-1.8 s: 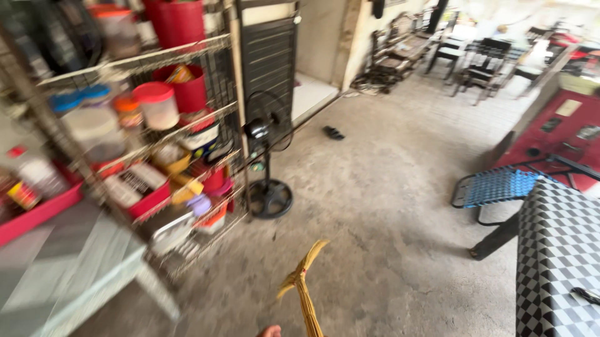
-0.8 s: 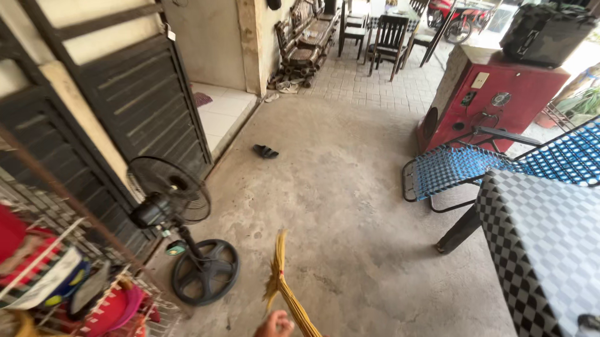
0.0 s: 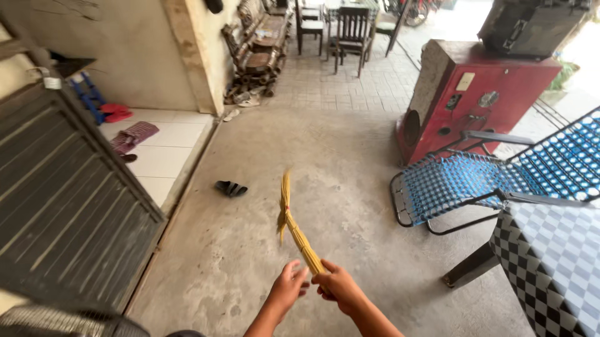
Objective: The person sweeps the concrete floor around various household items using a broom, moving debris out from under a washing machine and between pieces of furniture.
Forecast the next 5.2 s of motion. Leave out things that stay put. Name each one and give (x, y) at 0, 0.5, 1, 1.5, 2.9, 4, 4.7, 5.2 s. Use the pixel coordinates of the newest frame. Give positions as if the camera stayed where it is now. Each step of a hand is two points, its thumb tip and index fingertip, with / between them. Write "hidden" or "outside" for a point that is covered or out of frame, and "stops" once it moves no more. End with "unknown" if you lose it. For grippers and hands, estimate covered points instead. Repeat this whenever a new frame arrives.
yellow straw broom: (291, 225) (296, 146) (282, 120) (290, 89) (290, 40) (300, 66) (293, 69) (313, 51)
left hand: (305, 269)/(299, 262) (321, 184)/(313, 187) (316, 145)/(311, 149) (307, 109)/(297, 111) (299, 53)/(296, 56) (291, 51)/(290, 53) (294, 48)/(294, 50) (305, 43)/(305, 45)
right hand: (316, 277)/(319, 260) (322, 195)/(320, 185) (314, 157)/(311, 152) (317, 118)/(318, 116) (304, 47)/(304, 50) (308, 68)/(308, 71) (302, 72)/(301, 73) (319, 54)/(319, 56)

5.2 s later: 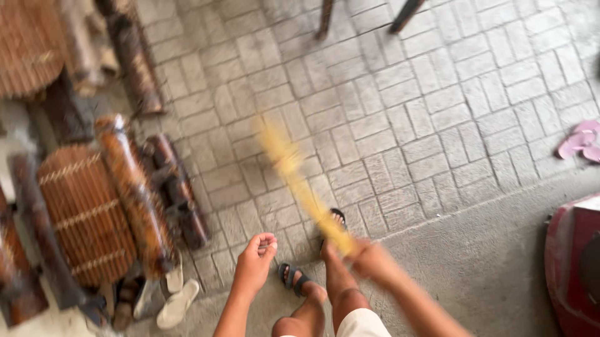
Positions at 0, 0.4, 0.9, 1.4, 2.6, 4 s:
yellow straw broom: (295, 180) (359, 156) (296, 130) (387, 92) (496, 90) (543, 155)
left hand: (274, 245)/(273, 239) (328, 192)/(324, 185) (331, 141)/(330, 131) (326, 103)/(324, 94) (516, 115)/(508, 107) (593, 104)/(585, 100)
right hand: (350, 257)/(348, 257) (379, 219)/(381, 216) (349, 223)/(346, 209) (388, 150)/(389, 151) (513, 179)/(510, 165) (532, 184)/(523, 184)

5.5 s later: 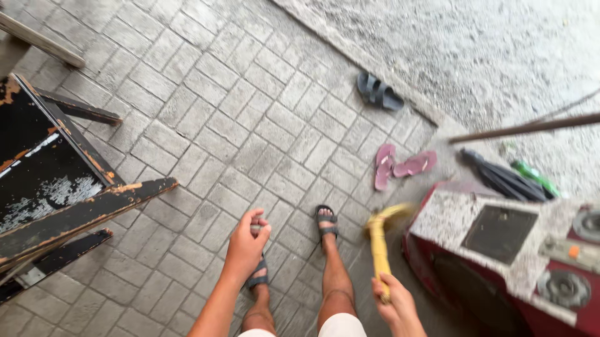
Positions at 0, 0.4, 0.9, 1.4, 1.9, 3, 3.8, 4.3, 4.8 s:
yellow straw broom: (378, 234) (341, 74) (297, 234) (336, 83) (253, 210) (230, 102) (253, 16) (283, 20) outside
left hand: (269, 228)/(263, 211) (297, 210)/(286, 197) (313, 201)/(301, 190) (296, 216)/(287, 207) (254, 207)/(246, 197) (200, 183)/(192, 176) (260, 88)/(251, 85) (305, 38)/(296, 36) (320, 41)/(311, 38)
right hand: (381, 269)/(378, 268) (359, 133)/(355, 129) (352, 257)/(344, 246) (393, 146)/(388, 132) (307, 231)/(306, 227) (289, 132)/(287, 128) (299, 47)/(298, 47) (378, 64)/(370, 60) (403, 16)/(406, 4)

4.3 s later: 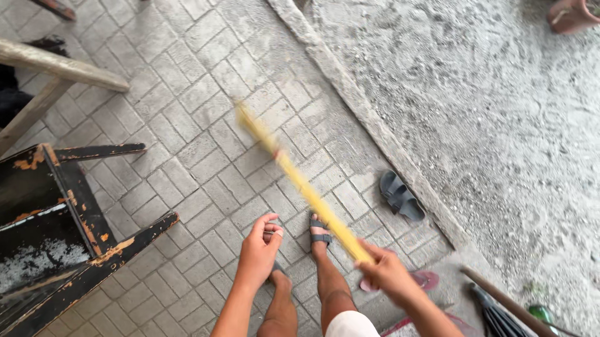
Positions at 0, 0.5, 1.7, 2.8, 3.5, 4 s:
yellow straw broom: (286, 165) (409, 105) (390, 138) (366, 106) (203, 8) (229, 73)
left hand: (280, 232)/(277, 217) (295, 239)/(292, 223) (293, 227)/(290, 212) (230, 138)/(230, 126) (209, 134)/(209, 124) (198, 120)/(196, 114)
right hand: (359, 260)/(361, 237) (416, 203)/(429, 183) (399, 231)/(400, 214) (353, 191)/(362, 179) (267, 99)/(272, 81) (280, 113)/(280, 112)

